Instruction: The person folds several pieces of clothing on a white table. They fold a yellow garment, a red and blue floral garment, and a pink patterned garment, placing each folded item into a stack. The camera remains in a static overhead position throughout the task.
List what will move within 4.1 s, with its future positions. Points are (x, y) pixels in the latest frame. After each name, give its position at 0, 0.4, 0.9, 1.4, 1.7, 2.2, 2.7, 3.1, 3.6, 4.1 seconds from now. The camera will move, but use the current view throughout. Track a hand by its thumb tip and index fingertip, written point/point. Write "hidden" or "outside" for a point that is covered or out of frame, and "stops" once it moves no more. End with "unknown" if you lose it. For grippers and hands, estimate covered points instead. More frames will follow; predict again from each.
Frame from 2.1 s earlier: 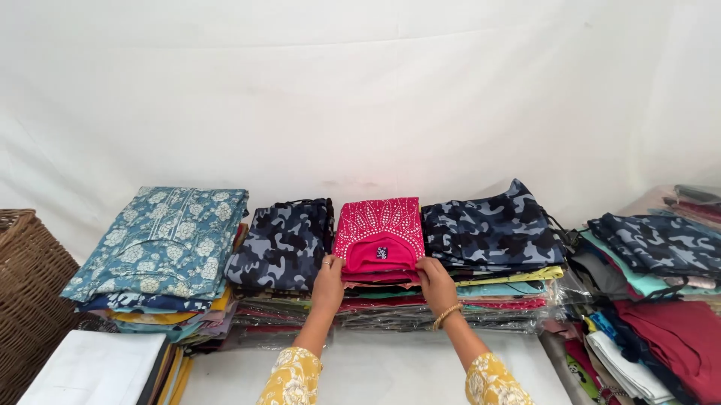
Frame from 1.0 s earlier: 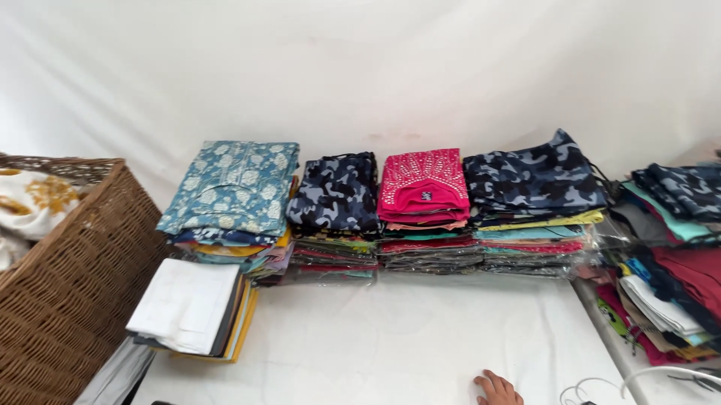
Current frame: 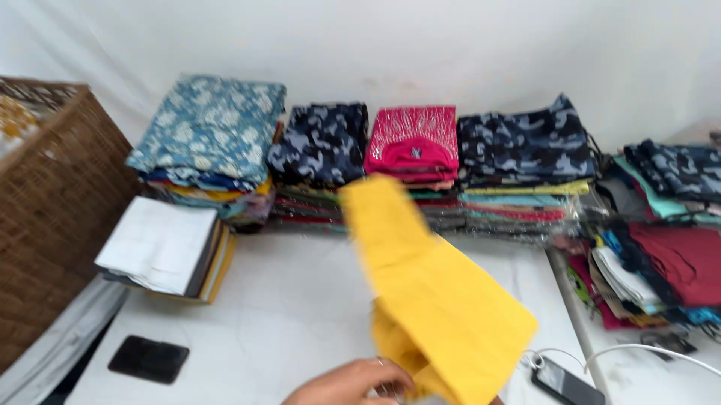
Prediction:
yellow trousers: (445, 304) (483, 322) (443, 295) (396, 289) (346, 323) (347, 330) (378, 294) (437, 275) (438, 246) (343, 276)
left hand: outside/(409, 400) (366, 380)/(364, 368) (371, 337)/(367, 326) (351, 334)/(356, 330) (257, 345)/(259, 341) (330, 347)/(336, 332) (361, 245)/(378, 227) (430, 241)/(434, 219) (417, 228)/(425, 200) (286, 214)/(285, 190)
right hand: (445, 348)/(450, 330) (451, 351)/(460, 332) (394, 342)/(390, 325) (395, 306)/(392, 299) (385, 358)/(379, 351) (357, 369)/(348, 349) (455, 237)/(457, 229) (464, 258)/(477, 219) (403, 319)/(409, 289) (452, 320)/(445, 318)

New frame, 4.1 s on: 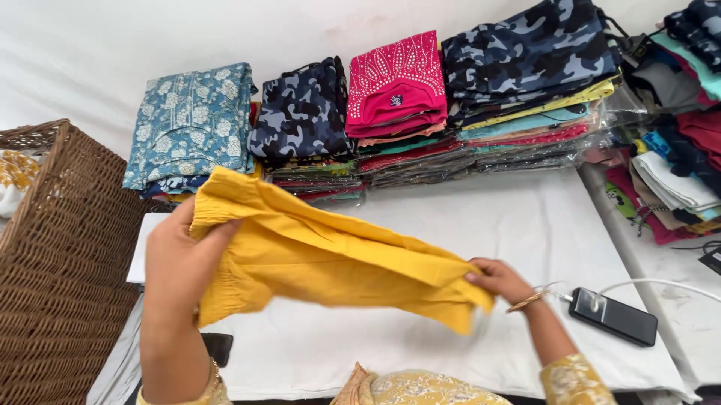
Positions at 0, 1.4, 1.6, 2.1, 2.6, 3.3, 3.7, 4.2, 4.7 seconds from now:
yellow trousers: (332, 259) (388, 279) (388, 273) (389, 281) (413, 278) (382, 281) (391, 279) (360, 287) (336, 272)
left hand: (238, 219)/(233, 194) (314, 297)/(311, 286) (307, 292)/(304, 280) (311, 296)/(299, 275) (331, 300)/(321, 284) (328, 302)/(323, 289) (334, 302)/(327, 289) (325, 294)/(334, 293) (330, 268)/(326, 259)
right hand: (467, 277)/(460, 275) (489, 250)/(493, 249) (496, 236)/(501, 235) (484, 281)/(497, 277) (515, 266)/(522, 265) (443, 261)/(451, 254) (446, 266)/(453, 261) (372, 266)/(375, 255) (416, 333)/(409, 286)

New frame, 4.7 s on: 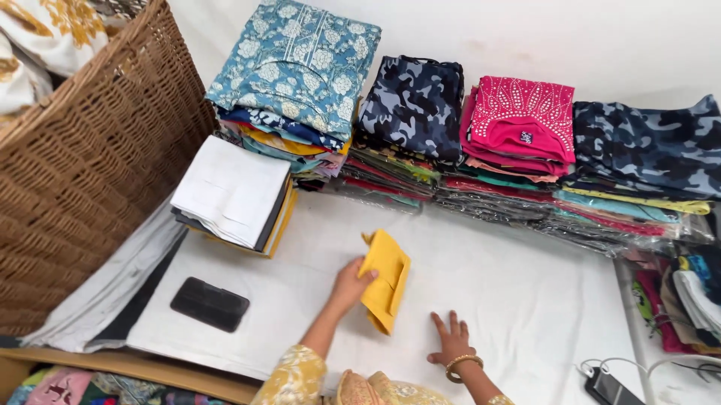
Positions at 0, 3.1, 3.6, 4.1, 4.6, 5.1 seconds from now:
yellow trousers: (385, 279) (246, 186) stops
red and blue floral dress: hidden hidden (449, 271) (438, 280) (450, 288) (561, 339)
right hand: (430, 362)/(434, 313) (422, 332)/(426, 306) (481, 309)/(452, 281) (445, 353)/(428, 315) (489, 318)/(481, 313) (656, 340)/(644, 327)

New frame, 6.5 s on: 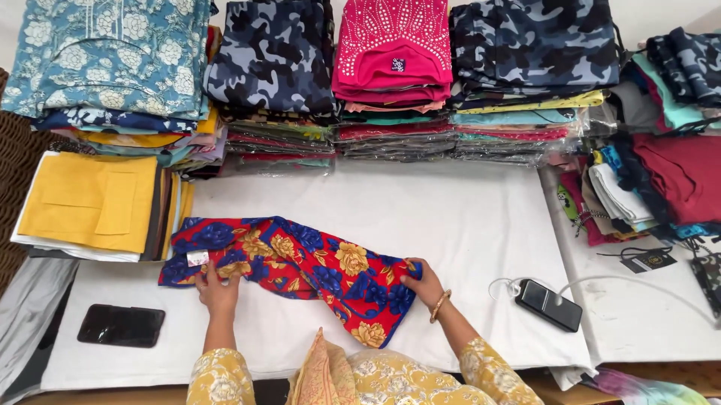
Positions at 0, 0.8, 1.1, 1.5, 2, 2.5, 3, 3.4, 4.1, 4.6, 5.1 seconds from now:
red and blue floral dress: (310, 264) (356, 243) (356, 230) (356, 234) (367, 260) (370, 243) (371, 250) (369, 250) (366, 249) (362, 255) (367, 261)
left hand: (238, 271)/(209, 260) (277, 277)/(286, 269) (283, 291)/(291, 285) (271, 289)/(279, 279) (222, 312)/(231, 308) (235, 256)/(237, 257) (235, 285)/(236, 280) (243, 285)/(231, 282) (325, 301)/(326, 282) (292, 278)/(288, 257) (245, 238)/(246, 221)
right hand: (405, 275)/(414, 257) (461, 227)/(457, 228) (411, 233)/(413, 209) (417, 270)/(413, 266) (485, 352)/(481, 341) (480, 248)/(484, 242) (481, 284)/(505, 276) (483, 284)/(501, 279) (393, 302)/(396, 276) (463, 233)/(477, 221) (422, 194)/(409, 180)

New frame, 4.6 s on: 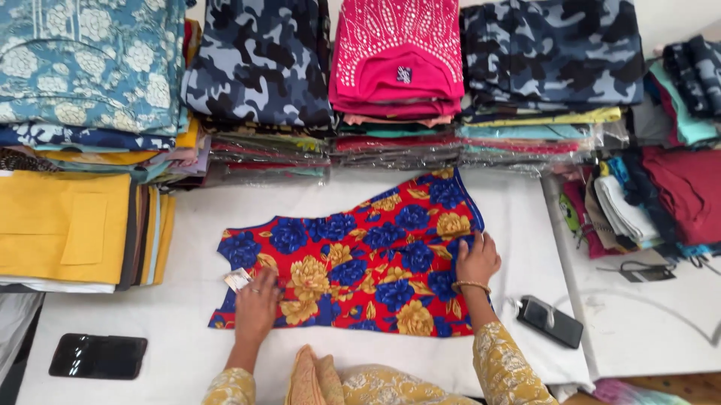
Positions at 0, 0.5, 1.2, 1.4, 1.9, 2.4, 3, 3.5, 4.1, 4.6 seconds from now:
red and blue floral dress: (355, 267) (359, 272) (358, 283) (354, 285) (358, 283) (358, 280) (359, 276) (365, 283) (355, 282) (353, 279)
left hand: (280, 292)/(277, 270) (230, 247)/(231, 228) (222, 267)/(224, 255) (216, 262)/(222, 251) (230, 251)/(229, 244) (313, 274)/(301, 249) (311, 271)/(298, 245) (366, 281)/(362, 254) stops
right hand: (460, 243)/(475, 231) (419, 200)/(405, 185) (476, 299)/(471, 288) (471, 309)/(466, 292) (480, 303)/(467, 289) (466, 309)/(457, 286) (480, 321)/(478, 314) (385, 279)/(387, 256) (462, 250)/(472, 231) (468, 289)/(478, 286)

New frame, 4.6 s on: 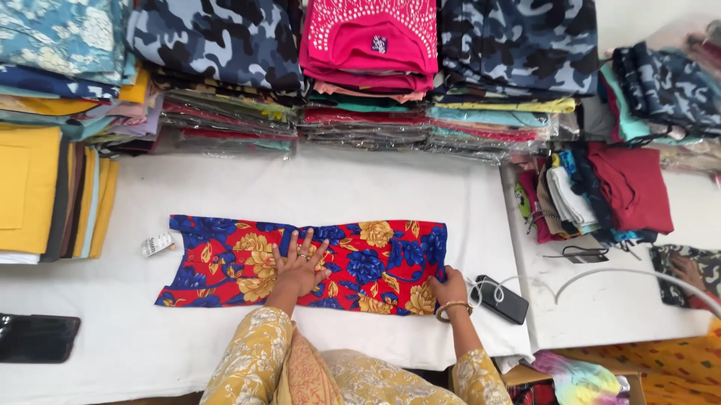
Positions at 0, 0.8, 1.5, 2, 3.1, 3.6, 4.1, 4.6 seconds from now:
red and blue floral dress: (315, 264) (289, 258) (286, 259) (252, 268) (275, 227) (332, 249) (328, 249) (349, 274)
left hand: (330, 270)/(327, 239) (367, 291)/(373, 269) (384, 302)/(390, 297) (252, 305)/(251, 298) (232, 285)/(226, 271) (281, 299)/(286, 283) (293, 287)/(276, 267) (339, 320)/(332, 315)
right hand: (428, 276)/(438, 274) (359, 309)/(367, 291) (403, 263)/(385, 250) (305, 207)/(300, 200) (344, 227)/(339, 215) (392, 294)/(390, 282) (367, 282)/(383, 271) (412, 280)/(397, 278)

